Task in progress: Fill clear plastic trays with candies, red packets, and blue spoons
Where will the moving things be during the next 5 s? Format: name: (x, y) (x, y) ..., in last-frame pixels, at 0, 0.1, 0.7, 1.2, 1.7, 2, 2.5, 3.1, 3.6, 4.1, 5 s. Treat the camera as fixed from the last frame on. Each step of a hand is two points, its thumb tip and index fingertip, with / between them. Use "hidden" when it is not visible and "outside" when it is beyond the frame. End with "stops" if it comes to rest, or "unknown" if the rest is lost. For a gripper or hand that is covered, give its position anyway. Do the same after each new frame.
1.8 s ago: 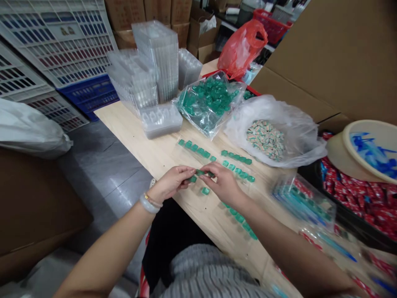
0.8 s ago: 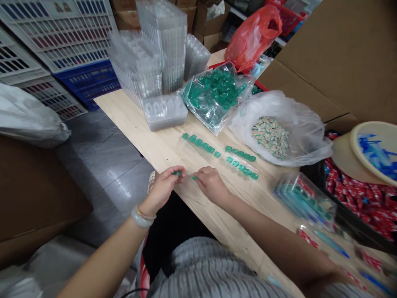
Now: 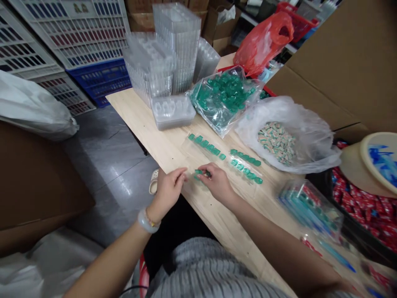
clear tray with a row of green candies: (257, 230) (257, 230) (257, 230) (257, 230) (257, 230) (257, 230) (257, 230) (257, 230) (257, 230) (257, 230) outside
clear tray with a row of green candies: (246, 173) (246, 173) (246, 173) (246, 173) (246, 173) (246, 173) (246, 173) (246, 173) (246, 173) (246, 173) (257, 201)
left hand: (188, 176)/(191, 174) (184, 174)/(190, 167) (199, 172)/(203, 169) (195, 173)/(194, 169) (203, 179)/(204, 175) (201, 175)/(201, 174) (201, 169)/(198, 175) (177, 166)/(181, 165) (196, 128)/(197, 131) (264, 152)/(284, 136) (248, 217)/(271, 206)
right hand: (196, 176)/(195, 172) (193, 173)/(193, 171) (185, 196)/(187, 165) (194, 210)/(189, 183) (206, 182)/(200, 174) (208, 178)/(201, 173) (206, 174)/(203, 170) (183, 163)/(186, 163) (179, 162)/(186, 156) (257, 222)/(264, 207) outside

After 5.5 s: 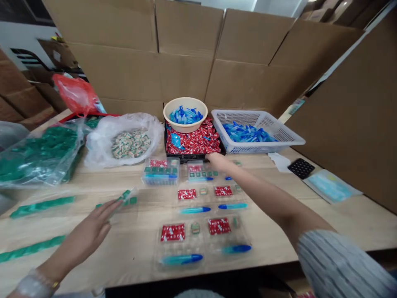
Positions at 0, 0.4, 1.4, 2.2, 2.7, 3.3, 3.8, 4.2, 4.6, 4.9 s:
clear tray with a row of green candies: (32, 250) (32, 250) (32, 250) (32, 250) (67, 240) (112, 233) (164, 231) (196, 199) (189, 206) (195, 203)
clear tray with a row of green candies: (124, 199) (167, 189) (232, 172) stops
clear tray with a row of green candies: (112, 205) (112, 205) (112, 205) (115, 213) (165, 218) (183, 257) (178, 257) stops
right hand: (208, 167)/(205, 163) (199, 178)/(201, 166) (249, 168)/(248, 170) (105, 250)/(104, 213) (159, 225)/(151, 222) (181, 233)/(176, 233) (195, 226)/(193, 212) (213, 199)/(213, 195) (202, 207)/(204, 199) (149, 225)/(150, 213)

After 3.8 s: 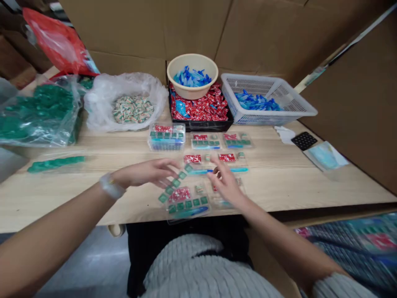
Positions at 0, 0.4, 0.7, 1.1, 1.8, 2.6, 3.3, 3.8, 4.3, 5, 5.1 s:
clear tray with a row of green candies: (175, 183) (202, 162) (195, 169) (200, 166) stops
clear tray with a row of green candies: (56, 166) (56, 166) (56, 166) (52, 168) (101, 166) (240, 159) (236, 160) stops
clear tray with a row of green candies: (57, 162) (57, 162) (57, 162) (57, 162) (57, 162) (130, 160) (177, 158) (229, 189) (228, 195) (230, 197) (232, 198)
left hand: (177, 174)/(182, 168) (188, 161)/(184, 160) (184, 168)/(182, 161) (80, 172)/(56, 161) (74, 180)/(79, 177) unknown
right hand: (204, 179)/(201, 169) (218, 162)/(218, 159) (208, 168)/(209, 162) (161, 179)/(160, 171) (110, 162)/(116, 154) (252, 161)/(255, 165) (256, 157)/(253, 157) (260, 170)/(252, 168) (255, 192)/(252, 189) (260, 189)/(260, 191) (261, 189)/(261, 190)

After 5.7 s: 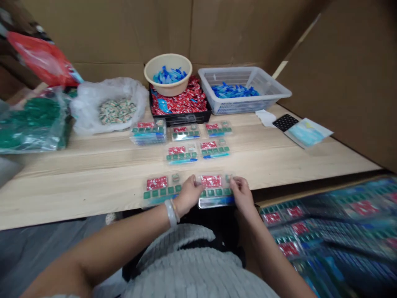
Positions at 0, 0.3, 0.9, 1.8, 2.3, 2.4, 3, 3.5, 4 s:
clear tray with a row of green candies: (215, 190) (159, 195) (172, 154) (231, 121) (204, 126) (213, 134) hidden hidden hidden
clear tray with red packet and blue spoon: (161, 188) (159, 203) hidden hidden hidden hidden hidden hidden hidden
clear tray with red packet and blue spoon: (215, 189) (158, 191) (172, 154) (229, 123) (203, 129) (212, 138) (201, 158) (185, 137) (140, 117)
right hand: (229, 180)/(230, 178) (171, 186)/(174, 183) (178, 151)/(183, 151) (238, 113)/(234, 119) (211, 117)/(207, 123) (219, 121)/(214, 127) (212, 170)/(224, 139) (193, 133)/(199, 115) (144, 101)/(146, 116)

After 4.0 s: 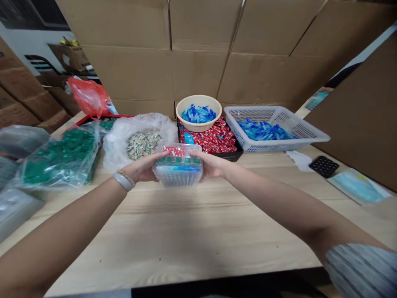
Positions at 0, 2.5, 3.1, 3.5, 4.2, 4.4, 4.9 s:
clear tray with red packet and blue spoon: (178, 161) hidden hidden outside outside outside outside

